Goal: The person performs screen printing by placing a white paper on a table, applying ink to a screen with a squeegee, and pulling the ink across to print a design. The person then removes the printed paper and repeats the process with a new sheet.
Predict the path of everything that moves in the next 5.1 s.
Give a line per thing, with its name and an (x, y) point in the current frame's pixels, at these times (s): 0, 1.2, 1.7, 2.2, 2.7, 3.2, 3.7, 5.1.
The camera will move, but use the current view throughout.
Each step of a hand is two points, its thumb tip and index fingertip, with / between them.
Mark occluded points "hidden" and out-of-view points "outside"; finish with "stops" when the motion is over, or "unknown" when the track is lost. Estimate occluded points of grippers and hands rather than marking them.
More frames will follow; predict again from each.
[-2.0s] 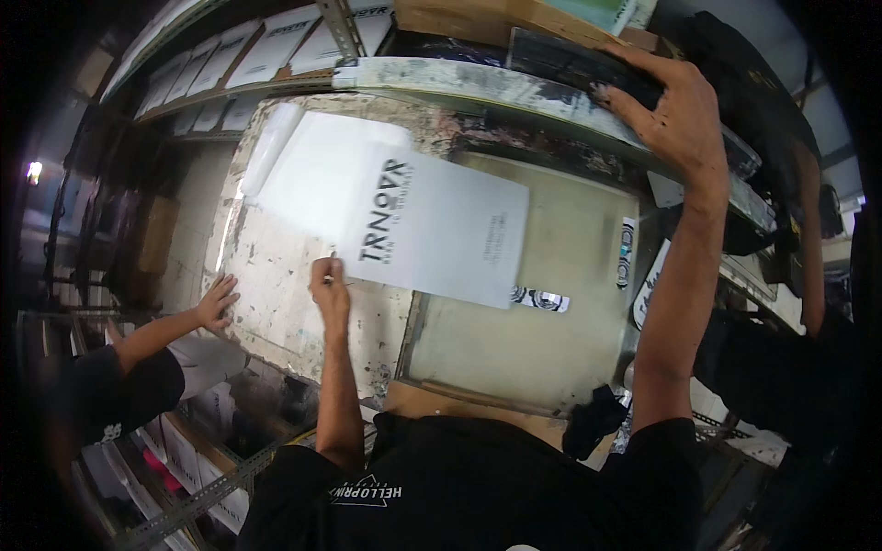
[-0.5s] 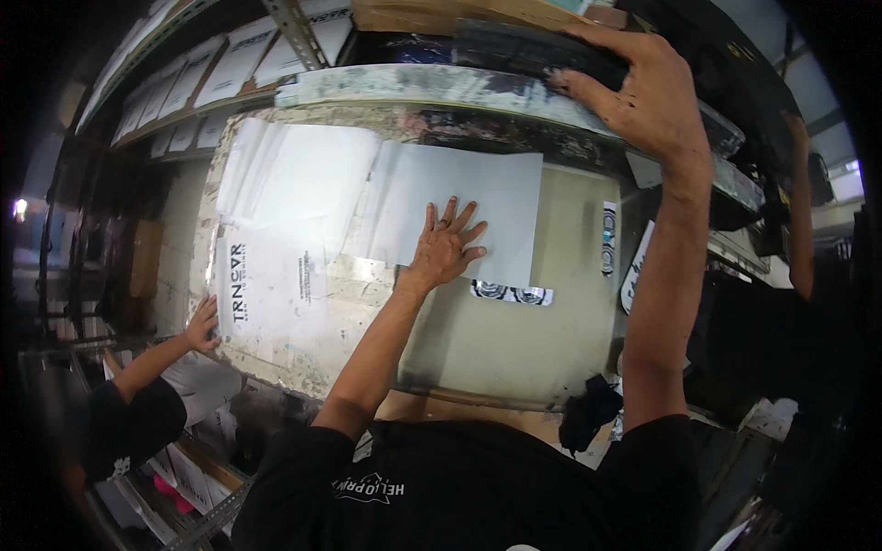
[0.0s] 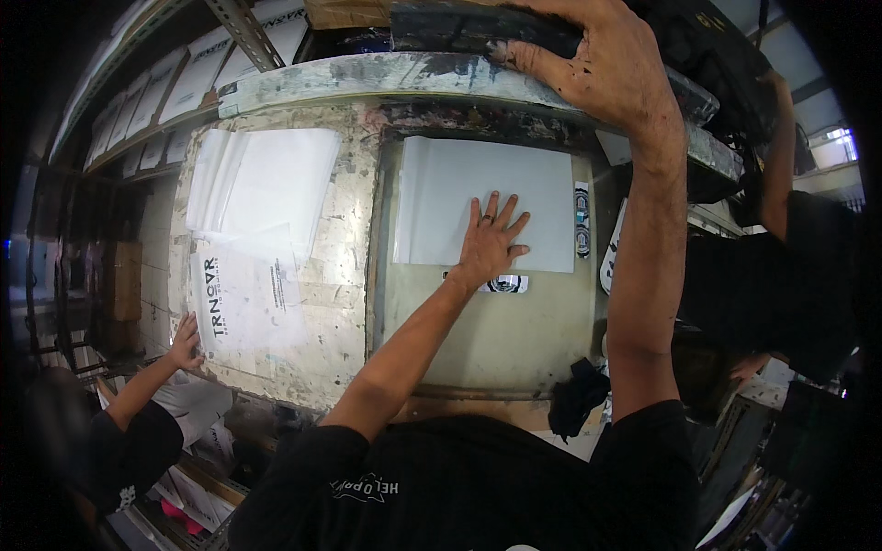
ink-stained screen printing frame: (482, 85) (468, 203) (458, 207) (464, 203) (421, 199) (466, 95) (443, 70) (445, 71)
black squeegee: (489, 28) (498, 272) (498, 125) (503, 180) (513, 209) (550, 30) (536, 19) (495, 31)
white sheet: (484, 204) hidden hidden hidden (431, 264) (431, 264) (431, 264) (482, 216)
left hand: (527, 249)/(527, 215) (384, 311)/(332, 280) (385, 317)/(335, 284) (378, 311)/(332, 284) (341, 249)/(283, 228) (416, 252)/(388, 240) (412, 254)/(395, 244) (410, 255)/(403, 252)
right hand: (511, 52)/(524, 10) (487, 287)/(472, 243) (489, 137)/(475, 100) (493, 183)/(471, 163) (517, 246)/(505, 176) (565, 45)/(553, 11) (552, 39)/(551, 4) (507, 56)/(514, 10)

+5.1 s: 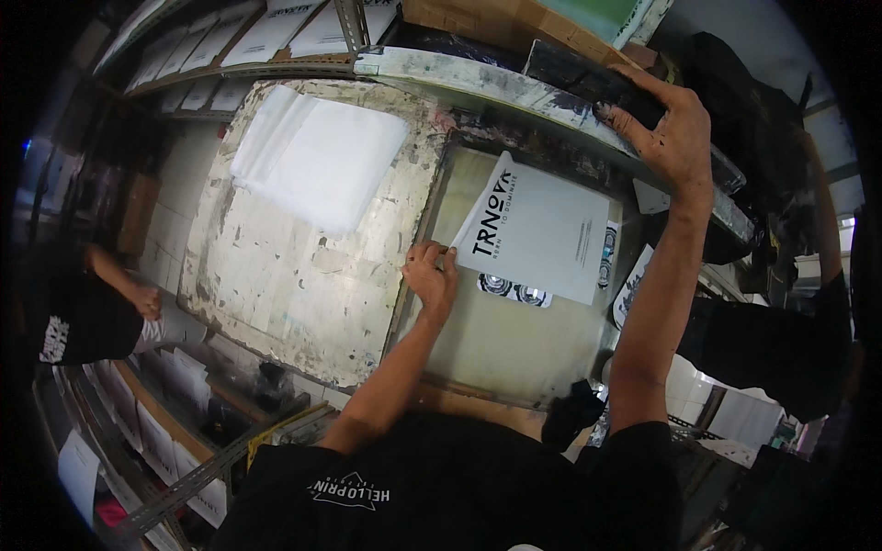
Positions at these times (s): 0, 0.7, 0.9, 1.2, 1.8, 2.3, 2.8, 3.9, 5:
ink-stained screen printing frame: (551, 103) (537, 116) (531, 110) (534, 105) (532, 96) (519, 84) (589, 105) (540, 175) (505, 221)
black squeegee: (599, 85) (612, 80) (615, 88) (635, 100) (649, 95) (628, 75) (618, 68) (574, 157) (557, 160)
white sheet: (535, 231) (369, 264) (323, 283) (306, 274) (306, 274) (306, 274) (306, 274) (306, 274) hidden
white sheet: (320, 158) (320, 158) (320, 158) (320, 158) (325, 148) (405, 166) (521, 210) (540, 256) (540, 256)
left hand: (451, 252)/(445, 248) (284, 287)/(283, 283) (249, 305)/(243, 304) (275, 197)/(264, 186) (246, 133)/(230, 126) (431, 200)/(438, 178) (551, 261)/(560, 235) (418, 198)/(368, 158) (417, 306)/(374, 264)
right hand: (604, 108)/(617, 72) (633, 112)/(634, 67) (638, 115)/(639, 68) (650, 131)/(655, 82) (664, 126)/(676, 82) (650, 114)/(655, 69) (615, 81)/(625, 57) (590, 186)/(599, 140) (542, 170)/(542, 131)

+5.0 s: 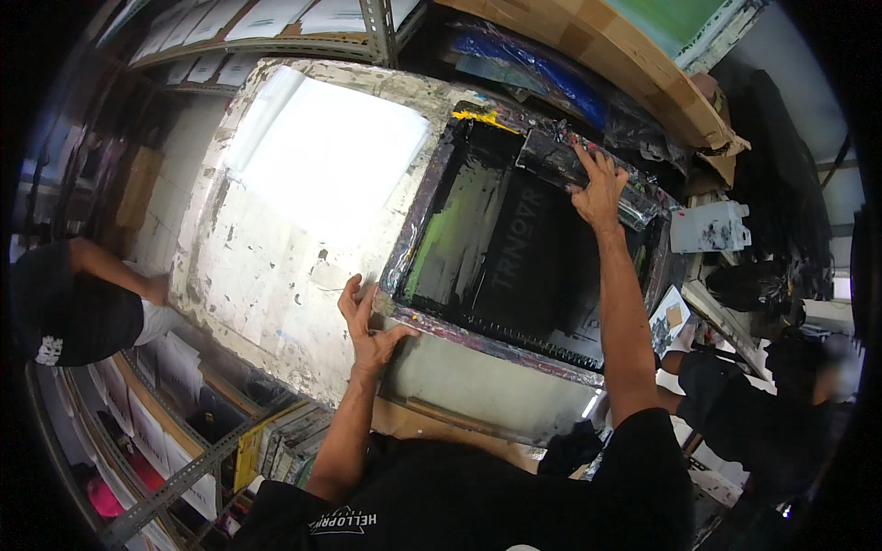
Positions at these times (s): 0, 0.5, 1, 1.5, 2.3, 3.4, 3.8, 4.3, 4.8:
ink-stained screen printing frame: (526, 245) (531, 242) (586, 235) (653, 186) (635, 171) (654, 183) (658, 187) (656, 188) (562, 257)
black squeegee: (588, 179) (582, 234) (632, 256) (683, 153) (686, 150) (684, 143) (684, 142) (689, 145) (585, 306)
white sheet: (575, 329) (575, 329) (575, 329) (578, 280) (322, 346) hidden hidden hidden hidden
white sheet: (328, 152) (328, 152) (328, 152) (328, 152) (328, 152) (438, 227) (557, 244) (559, 262) hidden
left hand: (421, 332)/(376, 283) (415, 322)/(375, 280) (405, 236)/(349, 201) (464, 269)/(458, 272) (298, 247)/(279, 234) (466, 255)/(468, 229) (579, 297)/(590, 267) (580, 326)/(594, 296) (414, 278)/(373, 229)
right hand: (570, 188)/(575, 144) (569, 233)/(559, 205) (609, 297)/(649, 230) (675, 186)/(699, 131) (684, 187)/(710, 131) (680, 178)/(703, 125) (678, 180)/(704, 126) (685, 190)/(706, 132) (589, 317)/(605, 281)

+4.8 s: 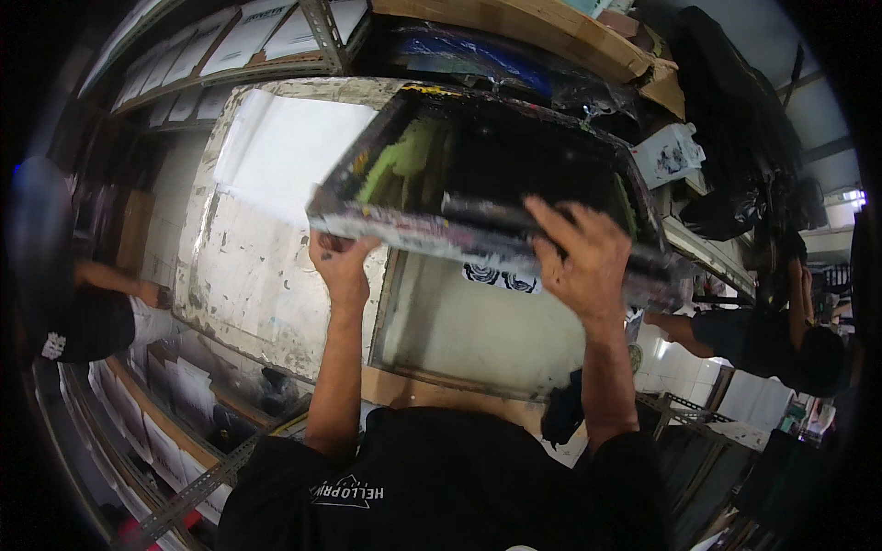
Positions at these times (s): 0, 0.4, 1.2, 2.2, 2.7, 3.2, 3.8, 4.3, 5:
ink-stained screen printing frame: (496, 186) (489, 204) (488, 202) (543, 117) (548, 104) (529, 97) (529, 89) (541, 102) (548, 104)
black squeegee: (524, 220) (518, 270) (540, 130) (559, 92) (563, 67) (562, 68) (559, 59) stops
white sheet: hidden hidden hidden (530, 210) (514, 203) (304, 238) (86, 354) (86, 354) hidden
white sheet: (287, 154) (287, 154) (287, 154) (287, 154) (287, 154) (287, 154) (299, 151) (482, 198) (515, 208)
left hand: (376, 232)/(339, 199) (400, 293)/(355, 253) (402, 298)/(358, 259) (428, 238)/(416, 236) (401, 234)/(397, 235) (258, 262)/(243, 259) (338, 190)/(336, 186) (517, 245)/(528, 221) (548, 267)/(562, 243)
right hand: (532, 233)/(533, 192) (506, 282)/(497, 240) (527, 139)/(516, 111) (554, 128)/(567, 67) (562, 100)/(574, 47) (576, 107)/(581, 49) (567, 98)/(580, 43) (563, 95)/(578, 42) (559, 98)/(574, 46)

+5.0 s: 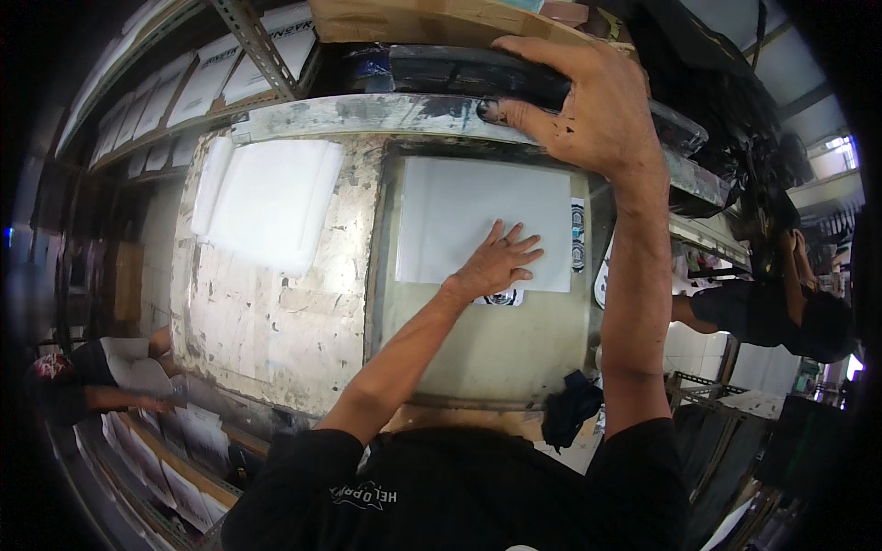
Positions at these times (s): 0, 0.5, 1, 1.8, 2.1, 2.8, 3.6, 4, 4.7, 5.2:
ink-stained screen printing frame: (489, 121) (458, 209) (461, 217) (464, 217) (459, 215) (461, 218) (462, 221) (453, 207) (484, 107) (471, 97)
black squeegee: (489, 73) (496, 261) (495, 251) (497, 130) (490, 243) (502, 153) (497, 143) (490, 254) (490, 57) (490, 56)
white sheet: (484, 223) hidden hidden hidden hidden hidden hidden hidden (489, 228) (369, 239)
left hand: (528, 275)/(540, 249) (353, 295)/(313, 258) (379, 321)/(337, 292) (377, 323)/(334, 292) (378, 321)/(336, 291) (379, 326)/(337, 296) (374, 323)/(335, 295) (336, 289)/(295, 265) (412, 265)/(407, 267) (285, 300)/(283, 304)
right hand: (499, 112)/(509, 52) (498, 269)/(483, 235) (487, 268)/(474, 225) (490, 143)/(480, 110) (495, 251)/(478, 211) (493, 173)/(477, 132) (506, 154)/(499, 112) (505, 270)/(476, 218) (530, 77)/(510, 27) (523, 75)/(505, 26)

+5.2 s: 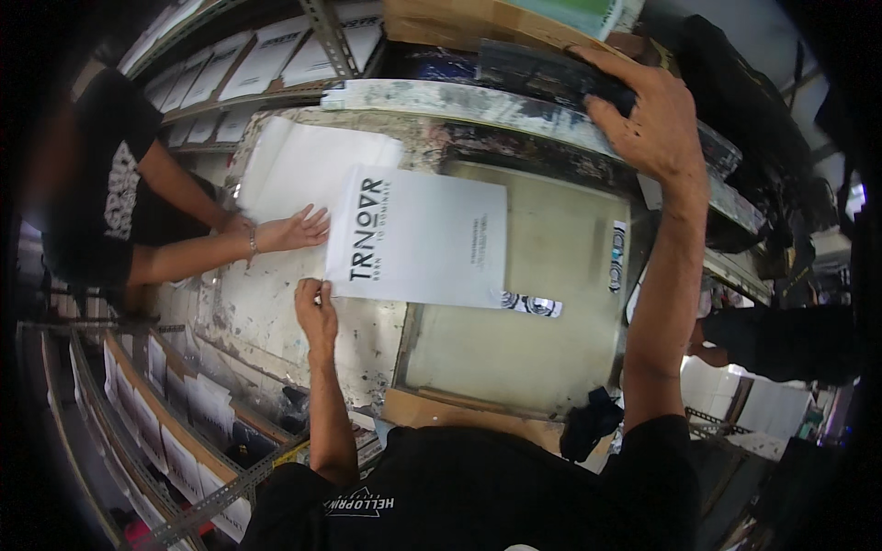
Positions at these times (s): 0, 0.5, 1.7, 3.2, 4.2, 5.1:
ink-stained screen printing frame: (544, 113) (528, 118) (538, 120) (514, 194) (503, 228) (515, 225)
black squeegee: (565, 79) (559, 79) (560, 80) (541, 184) (548, 166) (546, 245)
white sheet: (418, 237) (251, 323) (251, 323) hidden hidden hidden
white sheet: (310, 163) (310, 163) (342, 177) (525, 269) hidden hidden
left hand: (326, 286)/(322, 290) (347, 217)/(336, 203) (391, 210)/(389, 203) (412, 246)/(376, 208) (424, 325)/(379, 287) (408, 299)/(361, 267)
right hand: (592, 100)/(579, 53) (597, 106)/(580, 56) (593, 103)/(581, 55) (561, 211)/(559, 159) (539, 181)/(531, 141) (551, 252)/(542, 206)

